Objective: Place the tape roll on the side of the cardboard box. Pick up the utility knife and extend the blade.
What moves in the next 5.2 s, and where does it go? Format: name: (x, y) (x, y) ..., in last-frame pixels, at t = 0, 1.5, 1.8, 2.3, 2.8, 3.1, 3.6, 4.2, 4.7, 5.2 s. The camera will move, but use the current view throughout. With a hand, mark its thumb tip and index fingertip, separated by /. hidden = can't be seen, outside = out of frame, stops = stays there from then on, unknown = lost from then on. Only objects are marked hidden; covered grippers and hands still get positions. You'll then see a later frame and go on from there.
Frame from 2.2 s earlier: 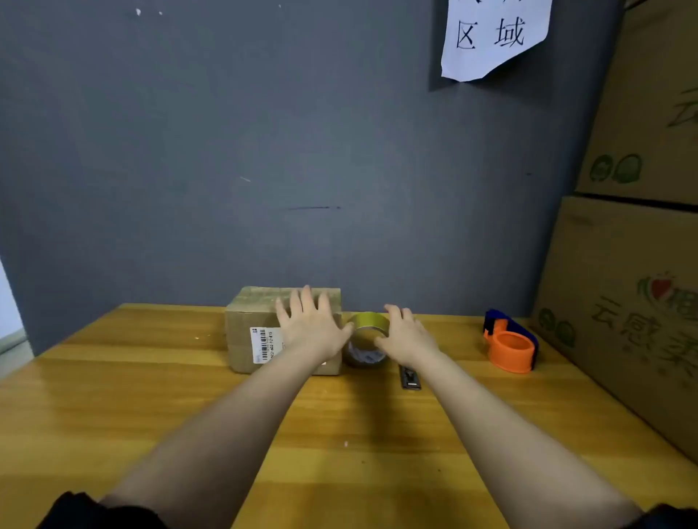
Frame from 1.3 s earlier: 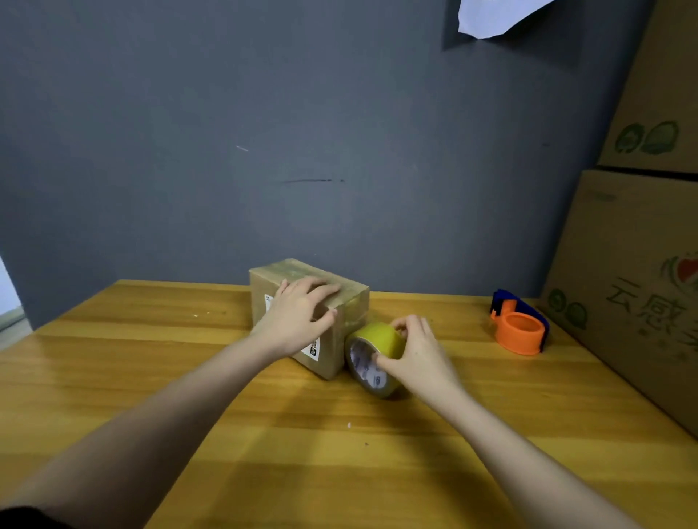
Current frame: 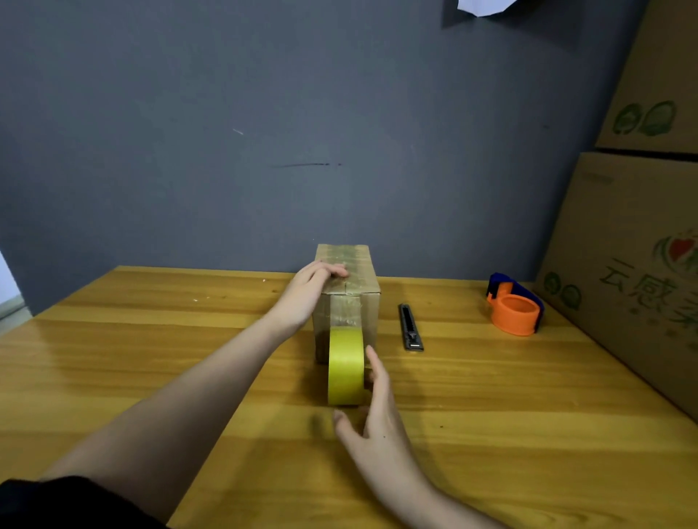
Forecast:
black utility knife: (410, 327) (462, 346) (460, 348) (459, 345) (461, 347) (465, 346) (469, 352) (466, 350) (463, 348) (458, 322)
left hand: (326, 268)/(350, 276) (442, 336)/(448, 330) (436, 336)/(446, 337) (439, 339)/(446, 343) (440, 334)/(451, 339) (445, 340)/(458, 345) (450, 342)/(460, 348) (450, 346)/(456, 346) (448, 343)/(458, 350) (421, 310)/(436, 302)
right hand: (331, 410)/(361, 344) (462, 355)/(446, 348) (458, 364)/(442, 348) (461, 357)/(459, 367) (456, 355)/(451, 360) (464, 352)/(454, 366) (458, 351)/(450, 362) (459, 348)/(455, 364) (453, 356)/(444, 358) (445, 328)/(440, 320)

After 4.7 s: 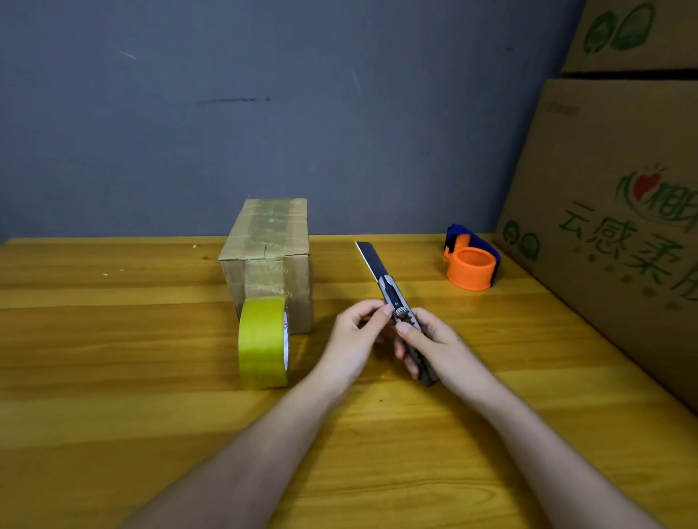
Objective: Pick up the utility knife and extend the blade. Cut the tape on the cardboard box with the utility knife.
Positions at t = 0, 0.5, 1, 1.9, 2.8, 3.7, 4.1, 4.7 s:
yellow tape roll: (264, 342) (264, 342) (264, 342) (262, 346) (266, 344) (262, 347) (270, 349) (397, 321)
black utility knife: (400, 314) (383, 287) (305, 284) (282, 310) (302, 307) (308, 308) (347, 313) (457, 328)
left hand: (391, 307)/(401, 315) (346, 273)/(365, 262) (248, 304)/(234, 240) (272, 313)/(236, 235) (272, 315)/(241, 238) (267, 318)/(225, 238) (279, 327)/(252, 251) (419, 344)/(437, 292)
right hand: (396, 322)/(386, 324) (383, 292)/(376, 282) (326, 273)/(320, 278) (313, 310)/(319, 290) (352, 316)/(344, 298) (391, 325)/(364, 301) (374, 319)/(382, 308) (446, 330)/(451, 310)

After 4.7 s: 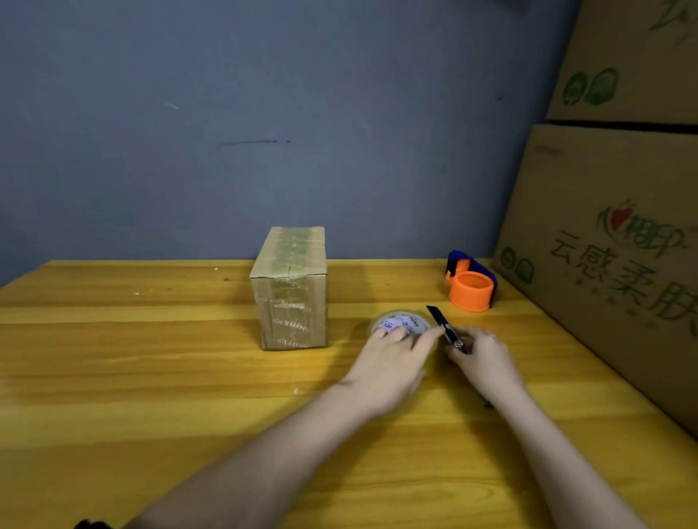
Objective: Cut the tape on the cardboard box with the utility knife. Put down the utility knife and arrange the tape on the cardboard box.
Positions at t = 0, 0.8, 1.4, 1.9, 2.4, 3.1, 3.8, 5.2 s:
black utility knife: (456, 341) (457, 367) stops
left hand: (423, 357)/(438, 310) (364, 338)/(378, 314) (264, 271)/(293, 260) (259, 269)/(294, 256) (288, 281)/(296, 260) (273, 280)/(277, 246) (288, 306)/(285, 256) (283, 280)/(287, 257)
right hand: (448, 346)/(452, 328) (458, 313)/(460, 306) (283, 297)/(275, 311) (295, 306)/(283, 314) (294, 302)/(283, 318) (279, 272)/(298, 247) (290, 299)/(301, 256) (295, 280)/(300, 259)

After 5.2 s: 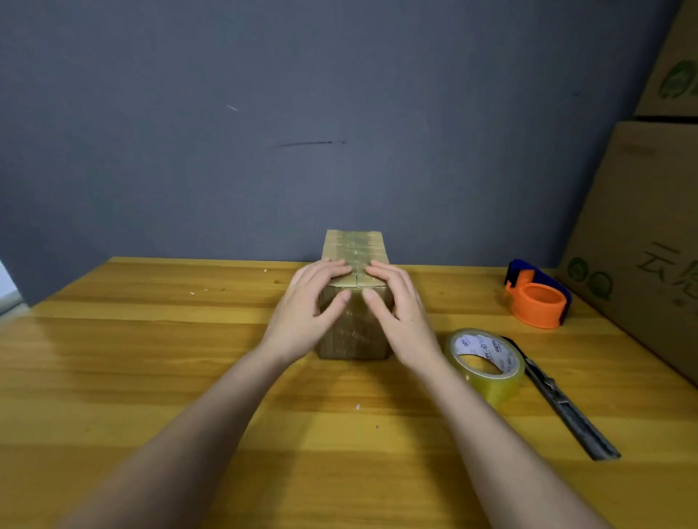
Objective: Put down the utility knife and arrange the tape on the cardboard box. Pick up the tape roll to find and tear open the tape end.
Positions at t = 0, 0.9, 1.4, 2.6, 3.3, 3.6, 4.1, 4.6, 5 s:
yellow tape roll: (484, 364) (484, 364) (484, 364) (486, 357) (464, 340) (468, 337) stops
left hand: (351, 290)/(352, 265) (352, 313)/(350, 264) (346, 294)/(350, 265) (503, 404)/(485, 366) (461, 340)/(471, 334) (459, 334)/(480, 326) (471, 345)/(490, 322) (454, 327)/(486, 341) (457, 335)/(497, 332)
right hand: (363, 290)/(364, 267) (350, 318)/(366, 266) (351, 297)/(369, 266) (527, 322)/(511, 318) (470, 338)/(473, 296) (475, 343)/(485, 292) (486, 330)/(484, 298) (482, 332)/(492, 293) (482, 331)/(491, 294)

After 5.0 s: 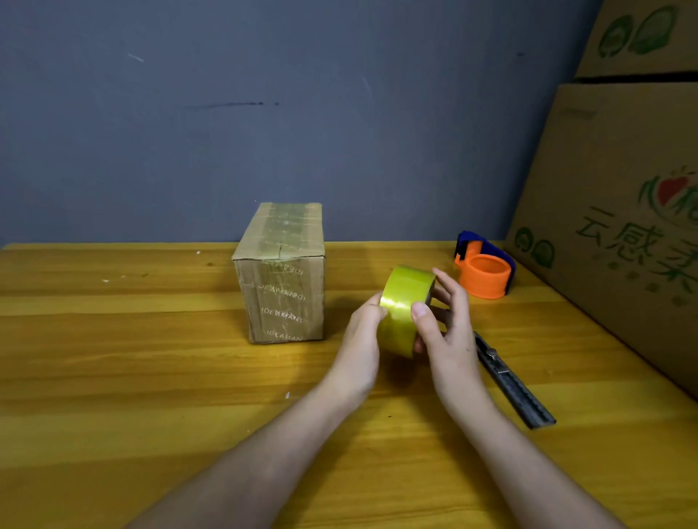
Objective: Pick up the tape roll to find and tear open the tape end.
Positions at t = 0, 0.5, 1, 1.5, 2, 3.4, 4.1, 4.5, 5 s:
yellow tape roll: (406, 311) (403, 311) (404, 310) (407, 310) (408, 310) (407, 305) (391, 312) (389, 315) (398, 317)
left hand: (390, 309)/(430, 303) (389, 305)/(425, 304) (388, 310)/(427, 301) (392, 311)/(425, 299) (400, 314)/(415, 292) (430, 343)/(403, 300) (401, 345)/(397, 291) (399, 350)/(397, 296) (407, 344)/(397, 291)
right hand: (413, 303)/(428, 262) (414, 302)/(426, 266) (415, 303)/(429, 264) (417, 303)/(429, 264) (424, 300)/(427, 266) (421, 292)/(433, 265) (403, 307)/(406, 301) (409, 306)/(409, 301) (409, 305)/(412, 293)

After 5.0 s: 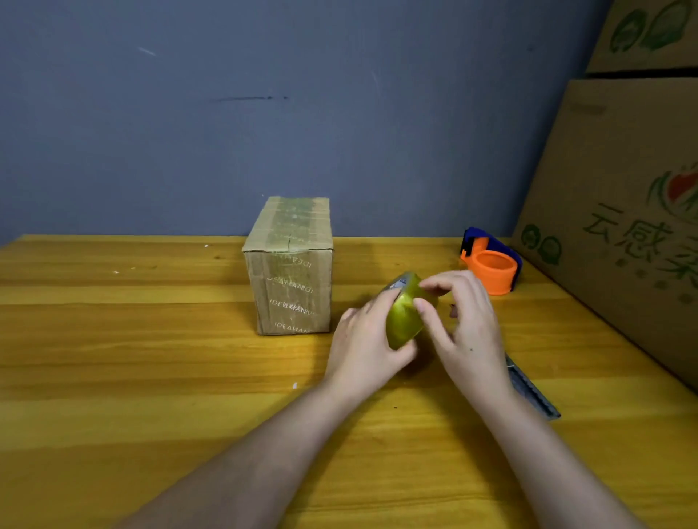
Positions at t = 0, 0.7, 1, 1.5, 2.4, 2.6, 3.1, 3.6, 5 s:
yellow tape roll: (405, 310) (400, 311) (406, 307) (409, 311) (411, 314) (391, 298) (401, 307) (398, 308) (391, 344)
left hand: (413, 337)/(404, 284) (415, 333)/(403, 283) (418, 328)/(401, 283) (426, 329)/(419, 299) (429, 308)/(425, 306) (412, 295)/(403, 287) (421, 305)/(406, 301) (419, 306)/(402, 317) (405, 288)/(387, 304)
right hand: (416, 299)/(419, 287) (408, 301)/(411, 302) (403, 305)/(407, 303) (417, 297)/(421, 297) (434, 296)/(440, 299) (411, 302)/(417, 303) (435, 292)/(436, 271) (439, 284)/(438, 285) (406, 213)/(408, 217)

